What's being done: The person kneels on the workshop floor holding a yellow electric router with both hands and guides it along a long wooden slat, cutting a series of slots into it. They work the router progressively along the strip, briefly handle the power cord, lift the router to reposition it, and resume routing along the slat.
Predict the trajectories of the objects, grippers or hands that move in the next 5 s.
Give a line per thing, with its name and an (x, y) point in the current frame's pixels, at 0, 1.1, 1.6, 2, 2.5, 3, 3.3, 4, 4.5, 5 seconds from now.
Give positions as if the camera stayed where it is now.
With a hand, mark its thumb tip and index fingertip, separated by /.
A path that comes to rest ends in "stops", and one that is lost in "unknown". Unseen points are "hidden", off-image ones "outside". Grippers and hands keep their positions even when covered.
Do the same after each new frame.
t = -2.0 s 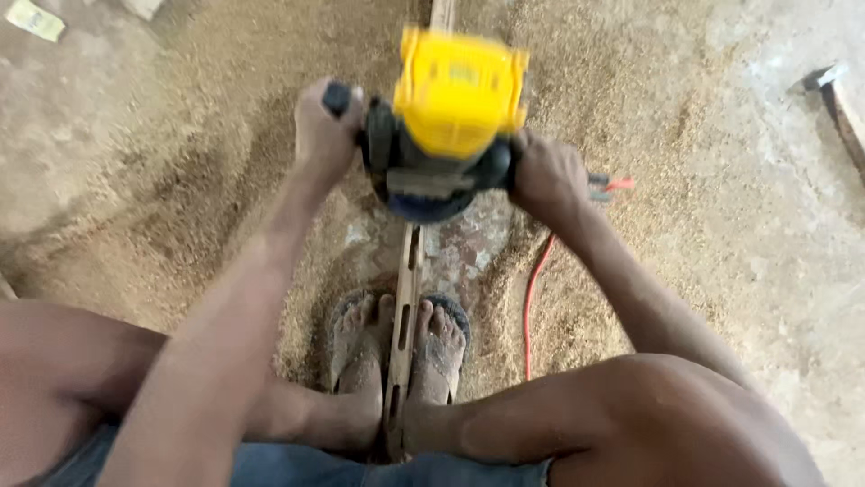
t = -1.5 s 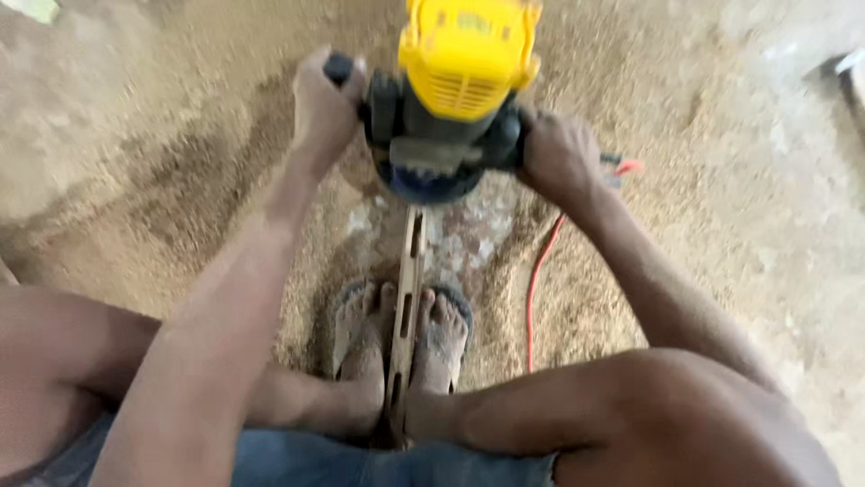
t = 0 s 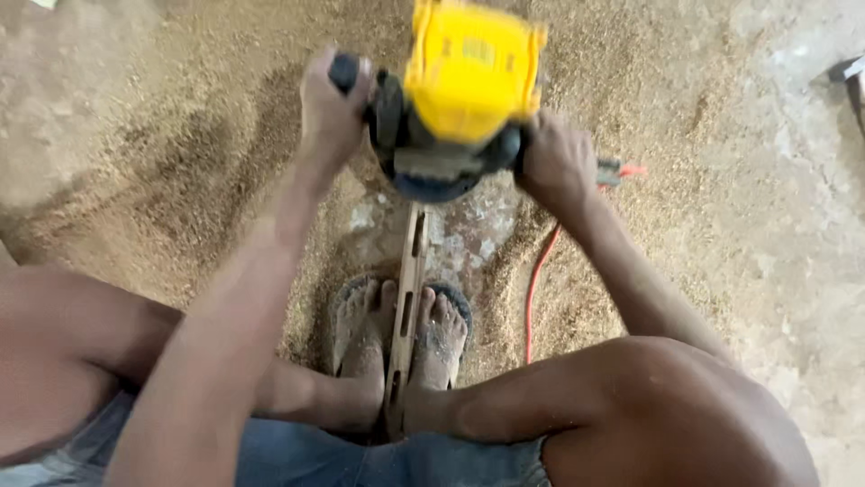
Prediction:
yellow electric router: (454, 106) (446, 123) (449, 99) (443, 125) (446, 121) (449, 116) (454, 79) (449, 113) (458, 65) (454, 105)
left hand: (366, 74)/(357, 88) (359, 71)/(345, 86) (358, 57)/(354, 70) (363, 73)/(352, 86) (363, 66)/(354, 79) (367, 59)/(352, 79) (368, 26)/(357, 38) (369, 54)/(354, 70) (373, 20)/(363, 37) (374, 45)/(363, 64)
right hand: (526, 147)/(528, 141) (514, 148)/(513, 138) (511, 131)/(519, 131) (516, 140)/(513, 128) (516, 144)/(517, 132) (515, 140)/(517, 128) (523, 116)/(525, 97) (520, 142)/(520, 127) (506, 118)/(528, 100) (516, 131)/(519, 125)

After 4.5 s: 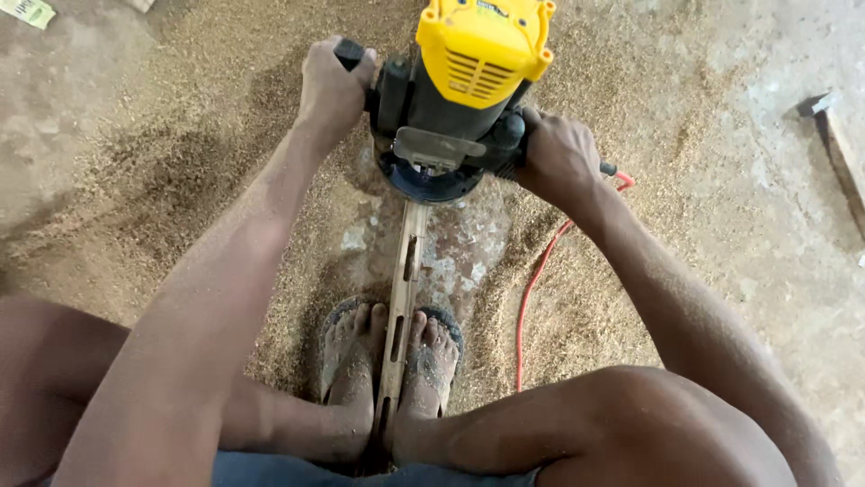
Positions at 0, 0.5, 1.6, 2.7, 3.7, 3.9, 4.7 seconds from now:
yellow electric router: (457, 97) (452, 136) (446, 128) (458, 93) (451, 153) (448, 176) (455, 132)
left hand: (373, 52)/(363, 68) (374, 77)/(362, 94) (369, 72)/(355, 92) (374, 43)/(362, 58) (366, 107)/(353, 113) (363, 126)/(349, 130) (376, 76)/(357, 91)
right hand: (504, 150)/(525, 133) (512, 162)/(516, 156) (508, 161)/(517, 153) (505, 145)/(523, 121) (503, 184)/(503, 177) (506, 204)/(504, 197) (514, 160)/(509, 133)

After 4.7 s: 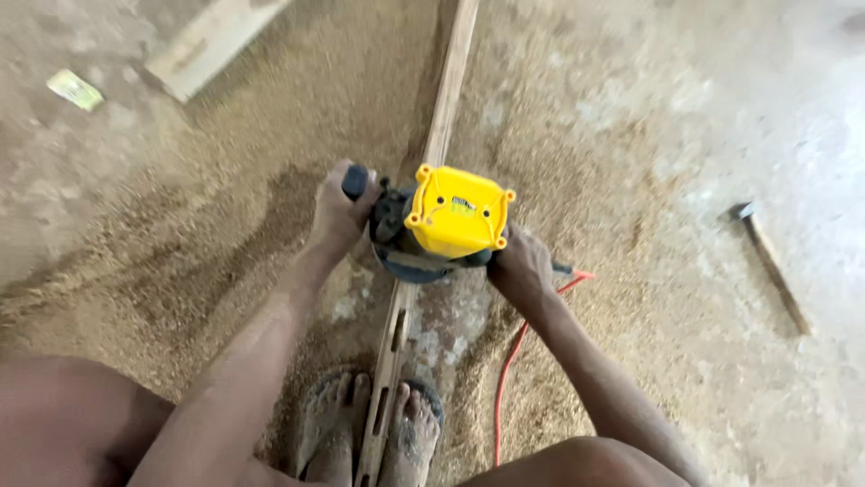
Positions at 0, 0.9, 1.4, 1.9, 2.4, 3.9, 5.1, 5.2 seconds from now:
yellow electric router: (443, 225) (432, 214) (428, 239) (441, 259) (433, 260) (469, 160) (456, 173) (456, 173)
left hand: (379, 177)/(360, 187) (387, 170)/(375, 178) (373, 203)/(351, 203) (381, 202)/(372, 198) (370, 203)/(364, 201) (380, 138)/(375, 140) (373, 144)/(371, 145) (375, 144)/(372, 145)
right hand: (495, 251)/(490, 227) (485, 247)/(493, 221) (490, 265)/(492, 240) (484, 281)/(482, 249) (489, 290)/(486, 257) (523, 206)/(514, 184) (516, 204)/(509, 178) (515, 203)/(509, 176)

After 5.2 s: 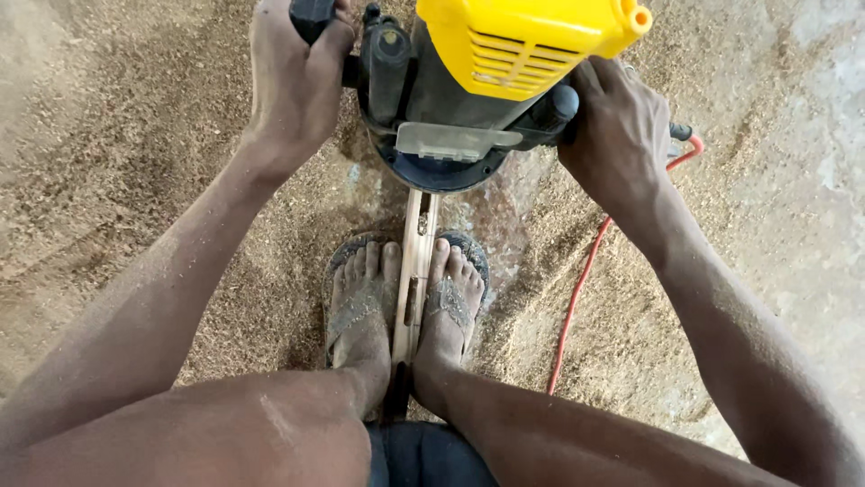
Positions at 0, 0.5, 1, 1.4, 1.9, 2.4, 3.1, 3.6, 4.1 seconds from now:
yellow electric router: (477, 70) (478, 73) (479, 74) (474, 81) (471, 78) (477, 90) (472, 98) (471, 87) (465, 31)
left hand: (341, 31)/(336, 33) (335, 43)/(318, 37) (340, 38)/(318, 37) (331, 39)/(317, 42) (336, 44)/(318, 36) (333, 53)/(308, 6) (347, 63)/(339, 34) (344, 56)/(336, 30) outside
right hand: (570, 110)/(564, 67) (571, 112)/(567, 65) (575, 113)/(571, 71) (572, 113)/(572, 77) (572, 119)/(564, 89) (579, 129)/(575, 117) (563, 138)/(569, 103) (560, 130)/(558, 88) (583, 83)/(587, 66)

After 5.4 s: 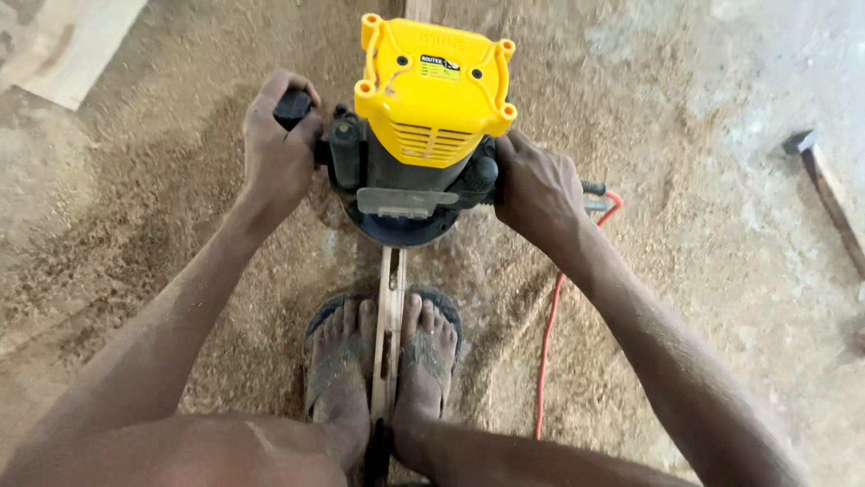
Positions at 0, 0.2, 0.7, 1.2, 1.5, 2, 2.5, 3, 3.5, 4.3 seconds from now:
yellow electric router: (419, 133) (420, 182) (429, 165) (427, 136) (428, 178) (428, 155) (430, 141) (436, 119) (436, 119) (432, 147)
left hand: (316, 125)/(312, 105) (331, 142)/(316, 130) (334, 136)/(321, 120) (326, 114)/(322, 100) (326, 141)/(322, 126) (329, 127)/(320, 114) (329, 119)/(327, 106) (336, 99)/(327, 83) (336, 89)/(329, 76) (334, 112)/(329, 107)
right hand: (499, 182)/(499, 154) (496, 203)/(491, 160) (503, 196)/(494, 165) (495, 181)/(496, 152) (505, 198)/(499, 173) (498, 189)/(499, 173) (500, 184)/(500, 164) (503, 182)/(511, 157) (501, 181)/(512, 155) (506, 181)/(506, 175)

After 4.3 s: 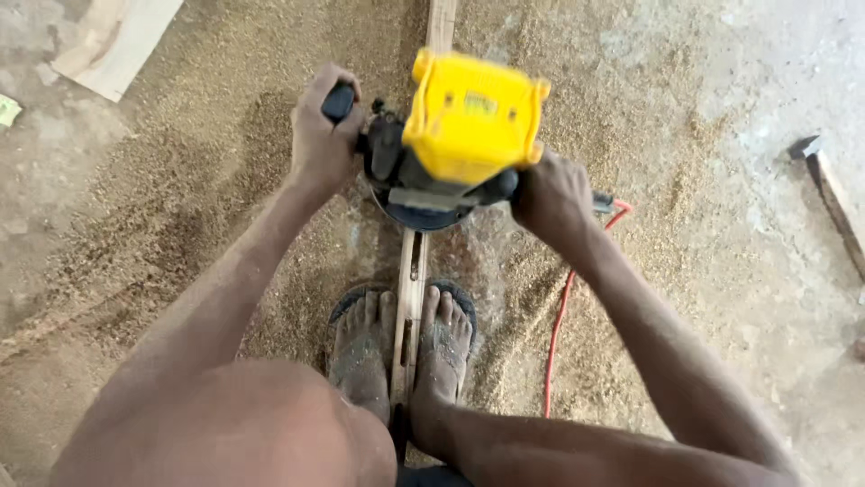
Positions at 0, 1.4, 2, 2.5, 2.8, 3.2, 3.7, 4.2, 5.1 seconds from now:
yellow electric router: (453, 141) (456, 126) (456, 110) (456, 111) (458, 134) (460, 135) (462, 134) stops
left hand: (361, 105)/(357, 100) (367, 94)/(357, 77) (361, 75)/(349, 66) (364, 72)/(356, 71) (360, 94)/(356, 79) (364, 94)/(357, 82) (370, 98)/(360, 87) (368, 93)/(359, 81) (366, 85)/(362, 74)
right hand: (522, 175)/(522, 169) (527, 168)/(525, 161) (521, 159)/(533, 142) (510, 164)/(529, 145) (521, 158)/(516, 151) (516, 167)/(519, 151) (527, 167)/(522, 160) (530, 164)/(524, 157) (523, 164)/(521, 148)

